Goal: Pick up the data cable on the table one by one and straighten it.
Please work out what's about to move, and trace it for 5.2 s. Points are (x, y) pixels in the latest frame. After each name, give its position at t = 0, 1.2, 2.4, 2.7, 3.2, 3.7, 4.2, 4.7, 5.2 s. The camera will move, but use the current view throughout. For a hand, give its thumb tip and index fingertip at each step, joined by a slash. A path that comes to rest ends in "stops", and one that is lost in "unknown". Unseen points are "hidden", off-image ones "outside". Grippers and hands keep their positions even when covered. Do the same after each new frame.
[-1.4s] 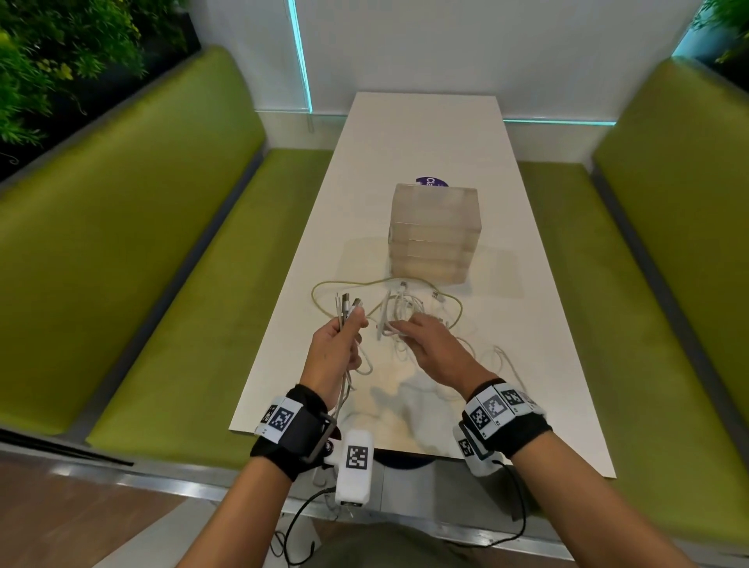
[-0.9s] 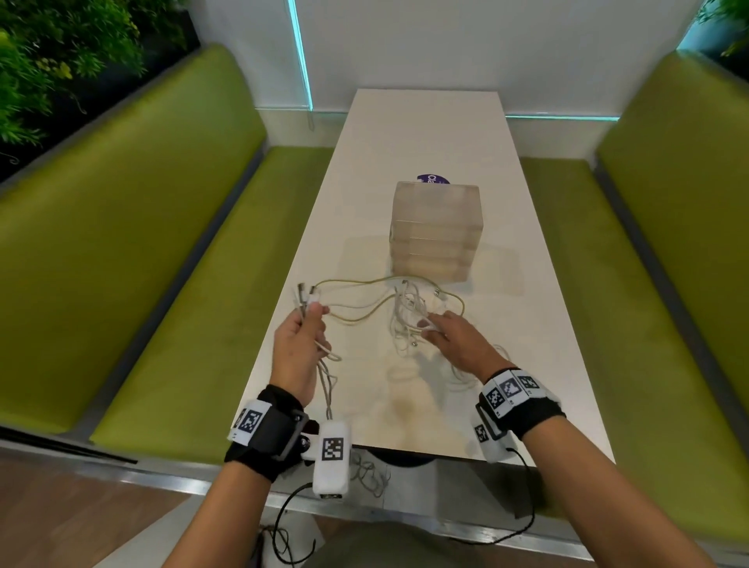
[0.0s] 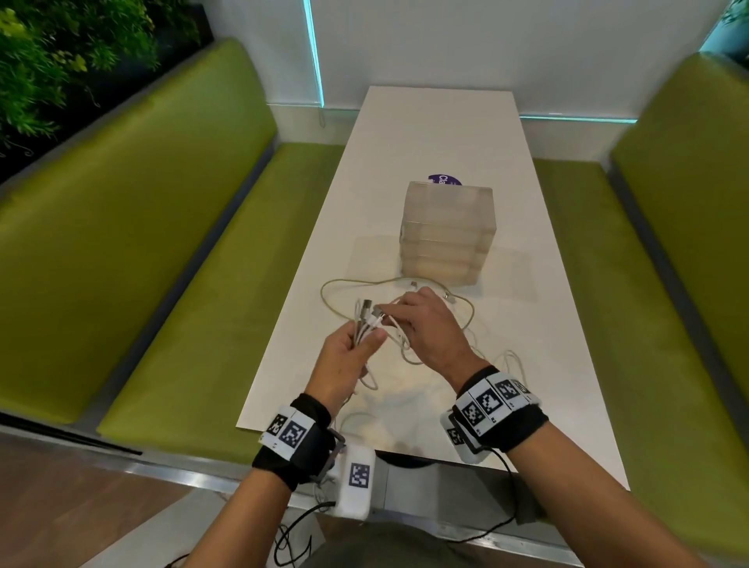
bunch of white data cables: (364, 334) (346, 331) (302, 337) (318, 340) (360, 354) (360, 373) (337, 354) (337, 351) (357, 352)
white data cable: (398, 337) (399, 349) (409, 323) (413, 326) (411, 377) (401, 406) (397, 473) (376, 449) (376, 416)
left hand: (380, 327)/(375, 341) (361, 314)/(361, 332) (317, 315)/(315, 330) (333, 320)/(328, 337) (377, 350)/(375, 362) (383, 358)/(378, 355) (345, 329)/(346, 341) (344, 322)/(347, 335) (365, 327)/(369, 340)
right hand: (390, 315)/(377, 310) (414, 319)/(397, 311) (458, 318)/(457, 320) (460, 297)/(451, 298) (411, 354)/(391, 326) (390, 385)/(391, 391) (399, 459)/(399, 456) (405, 438)/(392, 411) (388, 439)/(378, 414)

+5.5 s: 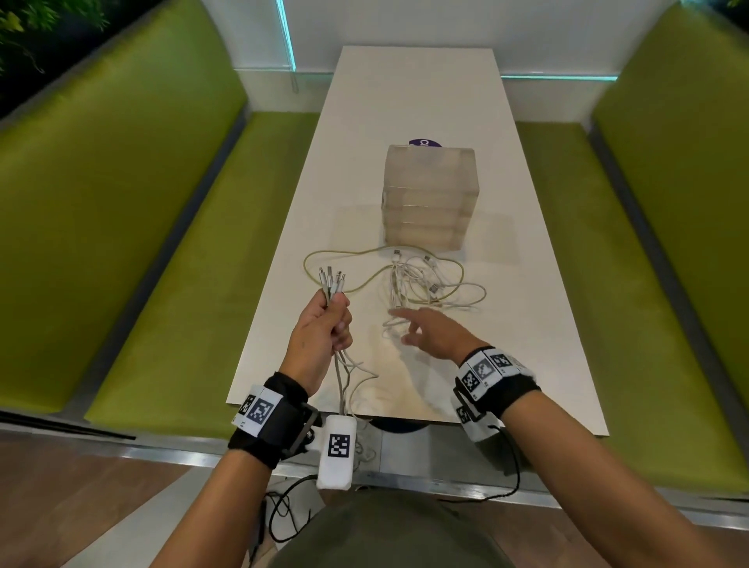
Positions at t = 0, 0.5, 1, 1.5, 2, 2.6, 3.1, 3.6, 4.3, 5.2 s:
bunch of white data cables: (334, 322) (334, 323) (335, 324) (339, 321) (340, 329) (322, 321) (311, 323) (348, 319) (266, 318) (362, 316)
white data cable: (418, 290) (414, 313) (415, 318) (417, 305) (380, 339) (384, 356) (379, 358) (380, 316) (371, 294) (389, 299)
left hand: (338, 296)/(343, 310) (338, 296)/(342, 312) (347, 306)/(341, 316) (351, 302)/(348, 311) (338, 295)/(352, 300) (310, 286)/(326, 284) (287, 276)/(308, 289) (372, 301)/(372, 305) (259, 276)/(257, 290) (385, 310)/(380, 320)
right hand: (403, 338)/(393, 317) (433, 304)/(429, 296) (443, 313)/(448, 308) (463, 252)/(470, 251) (398, 355)/(399, 350) (415, 381)/(412, 378) (409, 390)/(408, 386) (404, 300)/(401, 321) (432, 307)/(427, 320) (378, 333)/(383, 350)

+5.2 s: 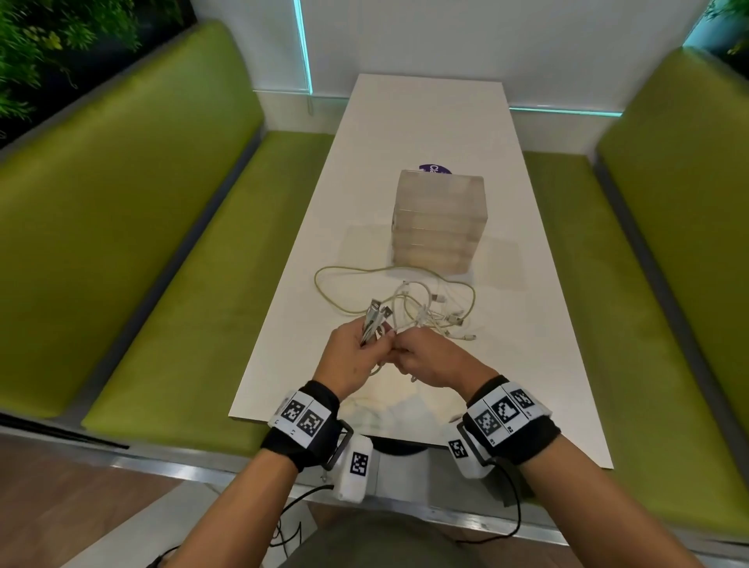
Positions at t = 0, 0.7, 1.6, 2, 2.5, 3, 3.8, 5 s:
bunch of white data cables: (370, 335) (339, 331) (328, 333) (343, 345) (343, 352) (348, 363) (359, 374) (336, 343)
white data cable: (404, 322) (375, 331) (348, 355) (371, 357) (394, 382) (394, 424) (394, 426) hidden
left hand: (393, 331)/(388, 340) (360, 315)/(355, 328) (347, 309)/(348, 319) (370, 335)/(368, 340) (373, 348)/(370, 344) (368, 348)/(366, 372) (384, 373)/(371, 392) (349, 328)/(356, 325)
right hand: (384, 353)/(389, 370) (395, 311)/(387, 314) (373, 379)/(375, 362) (366, 382)/(366, 386) (399, 406)/(391, 404) (427, 327)/(397, 291) (374, 372)/(362, 347) (448, 338)/(447, 330)

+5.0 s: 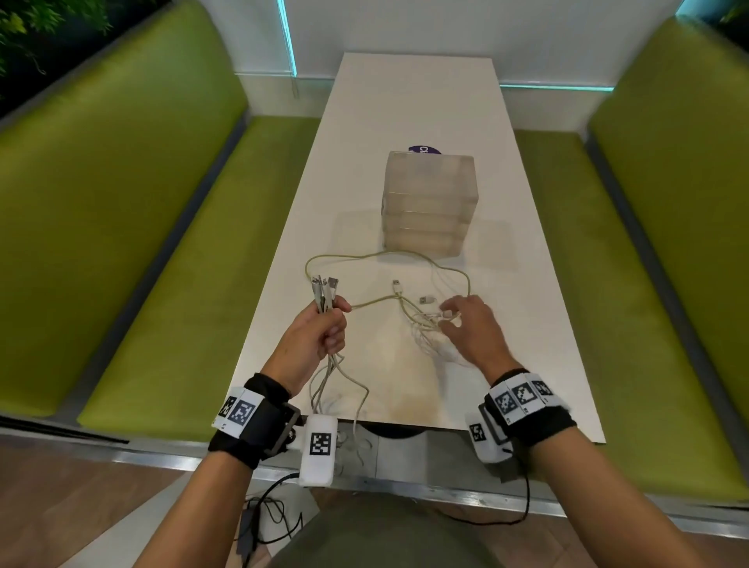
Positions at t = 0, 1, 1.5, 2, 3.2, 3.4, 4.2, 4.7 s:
bunch of white data cables: (326, 330) (363, 328) (360, 333) (341, 331) (286, 326) (290, 324) (314, 330) (343, 350)
thin white data cable: (433, 322) (397, 369) (395, 350) (375, 355) (399, 344) (407, 344) (407, 344) (400, 356)
left hand: (339, 314)/(347, 311) (388, 321)/(385, 326) (384, 319)/(380, 332) (333, 292)/(349, 310) (283, 282)/(301, 274) (288, 277)/(306, 273) (283, 274)/(350, 285) (362, 314)/(375, 333)
right hand: (441, 322)/(440, 313) (398, 360)/(382, 360) (399, 318)/(381, 316) (374, 385)/(360, 384) (422, 315)/(417, 331) (397, 377)/(394, 388) (387, 391)/(377, 375) (373, 317)/(366, 305)

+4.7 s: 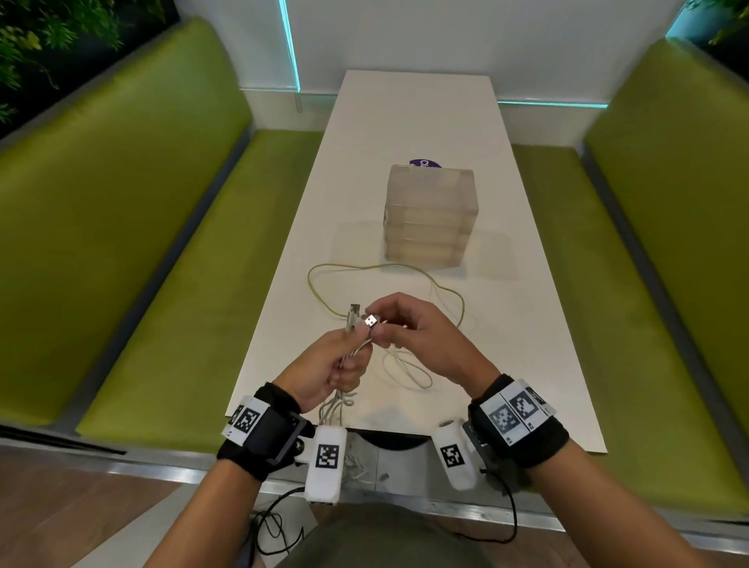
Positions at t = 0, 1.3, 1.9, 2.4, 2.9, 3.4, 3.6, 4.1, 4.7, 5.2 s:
bunch of white data cables: (348, 357) (340, 346) (360, 346) (322, 334) (282, 328) (270, 320) (312, 328) (316, 328) (331, 336) (329, 337)
yellow data cable: (384, 276) (384, 276) (384, 276) (384, 276) (384, 276) (407, 303) (412, 302) (420, 309) stops
thin white data cable: (404, 363) (410, 359) (402, 358) (386, 364) (369, 328) (367, 306) (361, 304) (389, 379) (364, 404) (384, 391)
left hand: (367, 322)/(378, 341) (360, 323)/(354, 336) (366, 313)/(392, 319) (323, 296)/(332, 307) (276, 288)/(288, 300) (261, 280)/(274, 292) (316, 294)/(326, 307) (319, 294)/(329, 306) (343, 303)/(350, 316) (334, 304)/(344, 314)
right hand: (376, 325)/(370, 314) (426, 352)/(429, 347) (383, 316)/(382, 305) (392, 387)/(400, 389) (435, 324)/(441, 333) (465, 322)/(459, 329) (433, 334)/(428, 336) (417, 444)/(405, 439) (370, 417)/(362, 425) (446, 353)/(443, 349)

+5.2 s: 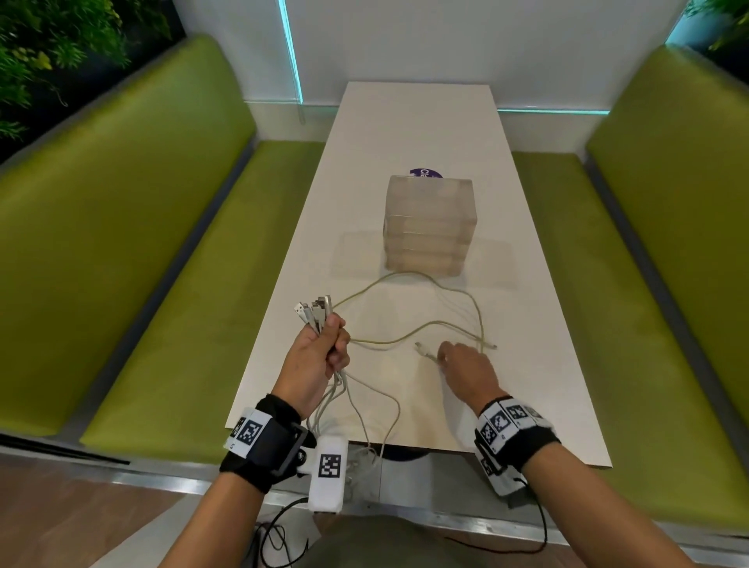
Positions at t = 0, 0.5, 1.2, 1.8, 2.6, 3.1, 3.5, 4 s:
bunch of white data cables: (326, 349) (348, 348) (305, 340) (297, 340) (299, 340) (359, 345) (349, 346) (309, 346)
yellow data cable: (415, 316) (421, 318) (395, 328) (390, 329) (373, 349) (378, 338) (372, 336) (369, 322)
left hand: (332, 316)/(341, 326) (356, 319)/(371, 321) (301, 307)/(312, 320) (301, 307)/(308, 318) (309, 316)/(316, 313) (385, 341)/(380, 349) (373, 338)/(370, 333) (327, 316)/(328, 330)
right hand: (446, 364)/(444, 359) (362, 353)/(369, 345) (404, 342)/(401, 363) (396, 344)/(399, 363) (393, 362)/(393, 377) (389, 325)/(384, 341) (386, 329)/(388, 351) (405, 349)/(398, 371)

